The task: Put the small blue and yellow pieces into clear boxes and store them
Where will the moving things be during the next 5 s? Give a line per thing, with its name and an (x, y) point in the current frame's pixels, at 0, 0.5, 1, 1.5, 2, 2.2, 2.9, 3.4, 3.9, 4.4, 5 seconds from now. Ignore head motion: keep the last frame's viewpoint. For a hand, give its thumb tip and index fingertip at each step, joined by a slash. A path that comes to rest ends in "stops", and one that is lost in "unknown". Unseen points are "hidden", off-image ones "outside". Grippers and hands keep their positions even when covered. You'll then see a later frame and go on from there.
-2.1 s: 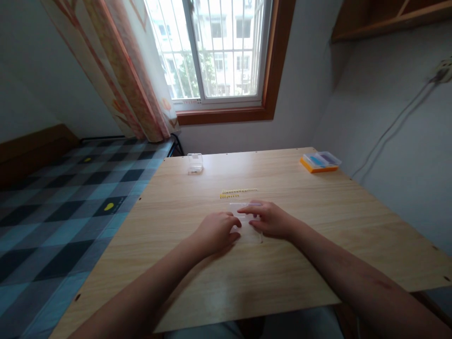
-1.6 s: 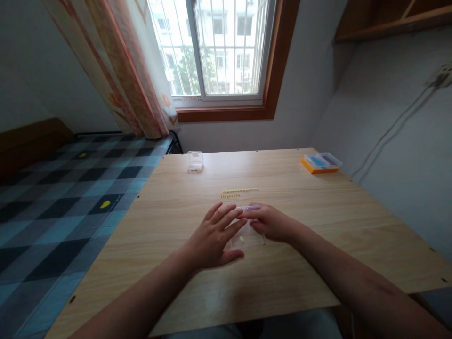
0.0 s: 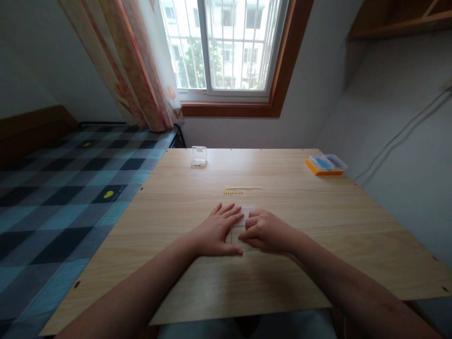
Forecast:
small pale yellow piece: (239, 238) (234, 233) stops
small pale yellow piece: (227, 189) (227, 189) (227, 189) (227, 189) (227, 189) (227, 189) (227, 189) (226, 184) (227, 182) (243, 209) (242, 233)
right hand: (244, 241)/(244, 246) (242, 237)/(244, 242) (241, 235)/(246, 240) (243, 235)/(247, 240) (244, 232)/(244, 236) (249, 214)/(242, 215) (228, 184)/(228, 184) (229, 181)/(227, 180) (230, 181)/(229, 181) (248, 210)/(246, 209) (247, 237)/(248, 239)

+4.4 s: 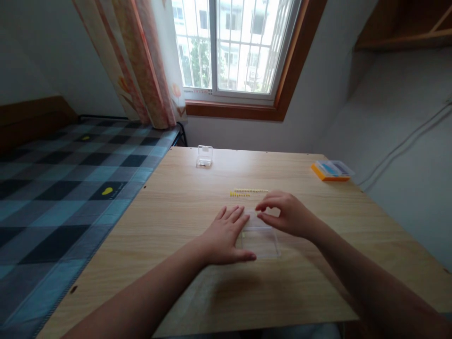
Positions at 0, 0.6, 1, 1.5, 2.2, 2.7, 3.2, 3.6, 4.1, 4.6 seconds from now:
small pale yellow piece: (256, 212) (252, 237) (249, 236) stops
right hand: (258, 213)/(256, 212) (255, 241)/(256, 244) stops

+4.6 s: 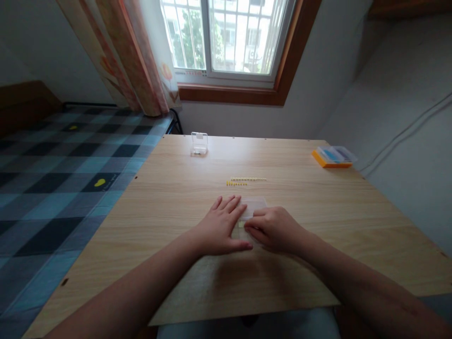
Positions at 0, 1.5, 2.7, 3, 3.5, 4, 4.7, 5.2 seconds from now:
small pale yellow piece: (232, 180) (232, 177) (258, 174) (263, 224) (251, 234) (249, 234) (245, 233) (244, 231)
right hand: (250, 229)/(254, 234) (233, 175)/(234, 174) (258, 175)/(256, 176) (265, 225)/(262, 227) (258, 235)/(253, 239) (260, 235)/(253, 240) (253, 234)/(247, 238) (253, 234)/(250, 238)

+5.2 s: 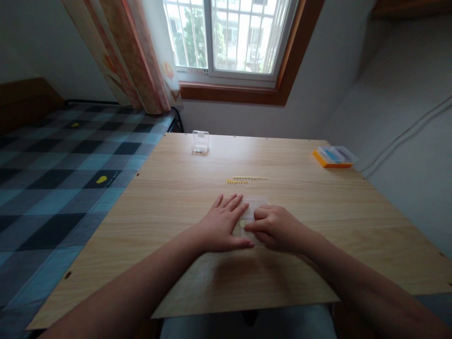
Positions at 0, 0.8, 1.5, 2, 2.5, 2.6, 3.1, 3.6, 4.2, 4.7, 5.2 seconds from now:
small pale yellow piece: (234, 178) (234, 178) (234, 178) (234, 178) (234, 178) (234, 178) (234, 178) (233, 177) (237, 163) (253, 234) (248, 232)
right hand: (253, 232)/(250, 236) (249, 226)/(256, 233) (249, 226)/(256, 233) (250, 227)/(254, 233) (264, 196)/(261, 199) (262, 190)/(258, 193) (244, 172)/(239, 170) (235, 177)/(233, 177) (242, 165)/(239, 167) (258, 232)/(255, 239) (258, 232)/(254, 239)

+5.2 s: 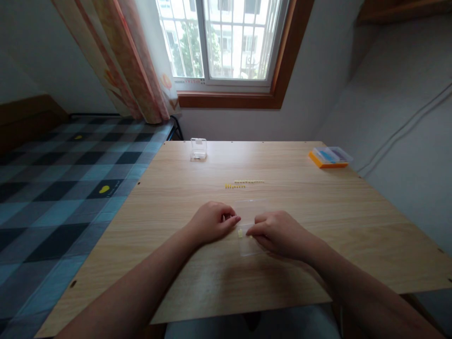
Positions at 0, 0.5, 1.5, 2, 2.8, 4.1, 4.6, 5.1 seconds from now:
small pale yellow piece: (235, 182) (235, 182) (235, 182) (235, 182) (234, 179) (246, 237) stops
left hand: (238, 219)/(234, 225) (237, 221)/(233, 229) (237, 222)/(233, 228) (237, 221)/(232, 228) (237, 221)/(233, 228) (237, 220)/(234, 227) (238, 224)/(235, 223) (239, 237)/(237, 225)
right hand: (257, 235)/(253, 242) (253, 232)/(255, 239) (252, 234)/(251, 240) (255, 231)/(249, 234) (237, 176)/(236, 177) (253, 236)/(257, 244) stops

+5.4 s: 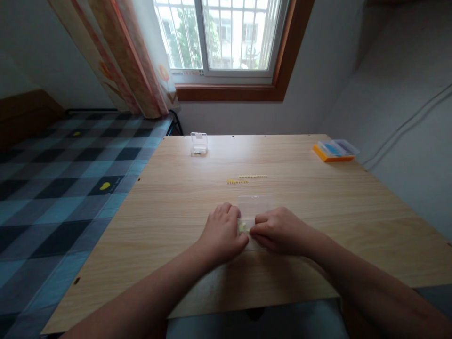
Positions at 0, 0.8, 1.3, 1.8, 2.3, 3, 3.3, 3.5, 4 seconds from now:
small pale yellow piece: (249, 233) (248, 228) (247, 226) stops
right hand: (258, 235)/(263, 242) (256, 232)/(261, 239) (255, 231)/(259, 237) (253, 230)/(259, 235) (254, 230)/(260, 235) (255, 229)/(260, 235) (255, 229)/(260, 235) (254, 229)/(259, 235) (252, 228)/(255, 233)

